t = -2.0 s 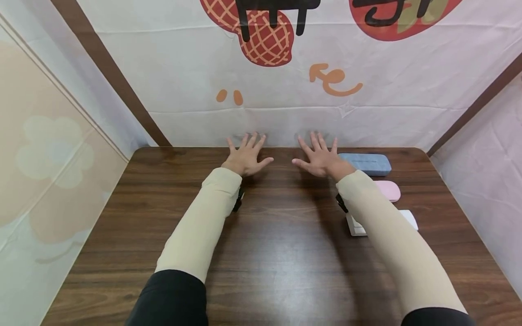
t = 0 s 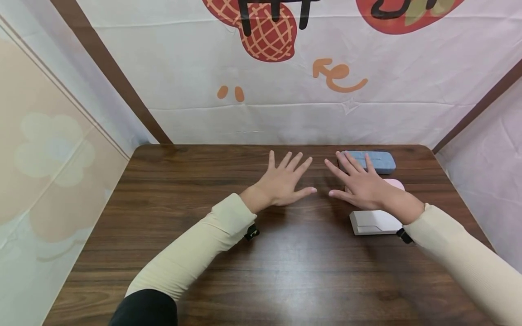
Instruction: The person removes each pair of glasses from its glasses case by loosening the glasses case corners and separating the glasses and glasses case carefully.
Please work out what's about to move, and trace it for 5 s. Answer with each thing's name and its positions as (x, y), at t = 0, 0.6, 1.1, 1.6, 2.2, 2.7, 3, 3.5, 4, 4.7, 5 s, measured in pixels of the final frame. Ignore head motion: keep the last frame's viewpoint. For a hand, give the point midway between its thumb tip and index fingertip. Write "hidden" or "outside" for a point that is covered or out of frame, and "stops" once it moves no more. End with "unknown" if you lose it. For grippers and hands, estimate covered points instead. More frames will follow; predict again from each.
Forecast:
white glasses case: (383, 223) (383, 223) (383, 223) (383, 223) (381, 220) (384, 219) (383, 219) (381, 220) (378, 221) (368, 215) (357, 213)
left hand: (303, 173) (327, 186) (343, 200) (356, 213) (357, 220) (359, 223) (358, 222) (357, 223) (355, 222) (344, 216) (336, 214)
right hand: (316, 176) (340, 188) unknown

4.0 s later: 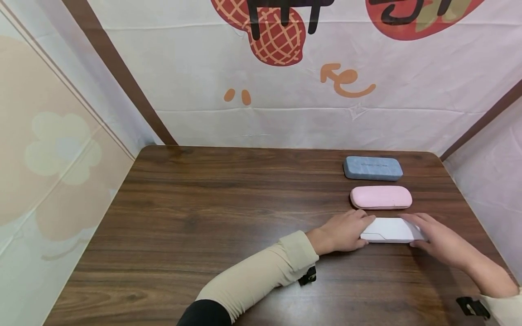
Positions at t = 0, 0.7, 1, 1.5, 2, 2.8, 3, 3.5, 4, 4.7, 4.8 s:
white glasses case: (391, 230) (384, 225) (375, 223) (358, 219) (339, 215) (311, 210) (303, 209) (290, 207) (282, 206) stops
left hand: (361, 229) (350, 222) (342, 220) (326, 216) (307, 212) (279, 207) (272, 205) (260, 203) (253, 204) stops
right hand: (394, 230) (385, 225) (379, 224) (363, 220) (345, 215) (317, 210) (310, 209) (298, 207) (290, 206) stops

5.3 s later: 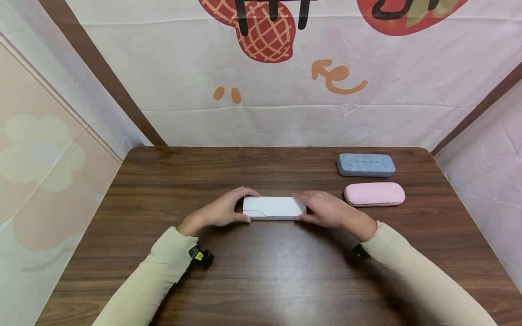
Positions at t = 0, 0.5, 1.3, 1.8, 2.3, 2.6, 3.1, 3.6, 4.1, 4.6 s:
right hand: (284, 206) (283, 206) (283, 205) (283, 204) (284, 202) (284, 200) (284, 196) (284, 189) (284, 184) (286, 182)

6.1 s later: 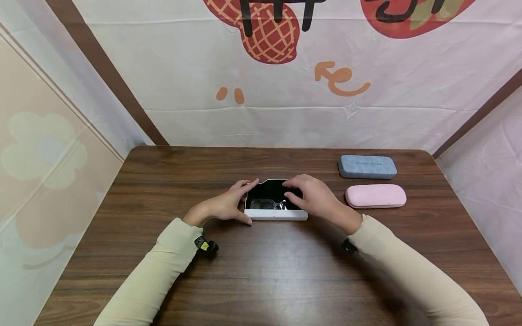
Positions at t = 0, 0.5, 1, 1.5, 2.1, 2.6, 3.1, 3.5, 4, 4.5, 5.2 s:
tortoiseshell sunglasses: (275, 205) (275, 205) (275, 205) (275, 205) (274, 204) (274, 202) (275, 202) (274, 201) (275, 197) stops
right hand: (274, 190) (266, 199) (264, 203) (264, 204) (264, 204) (265, 202) (265, 201) (264, 201) (265, 194) stops

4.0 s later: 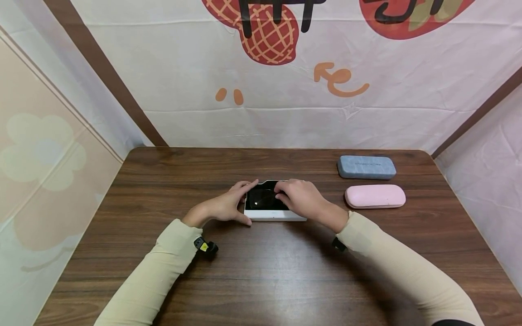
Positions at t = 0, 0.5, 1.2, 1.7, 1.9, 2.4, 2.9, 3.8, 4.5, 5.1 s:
tortoiseshell sunglasses: (275, 197) (275, 196) (276, 194) (279, 198) (281, 198) (283, 206) (280, 217) (270, 234) (263, 242) (258, 247)
right hand: (265, 195) (265, 194) (266, 192) (269, 197) (271, 197) (273, 204) (271, 215) (261, 233) (254, 242) (248, 245)

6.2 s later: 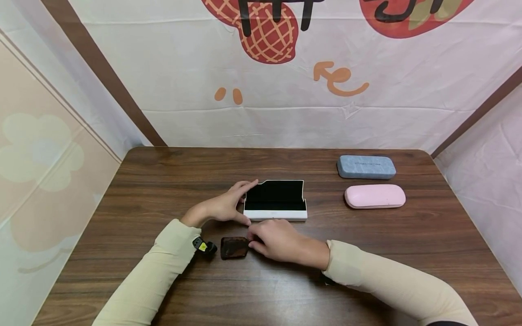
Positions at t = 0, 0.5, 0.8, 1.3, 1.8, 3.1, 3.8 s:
right hand: (241, 243) (239, 243) (239, 243) (239, 243) (239, 242) (245, 225) (249, 208)

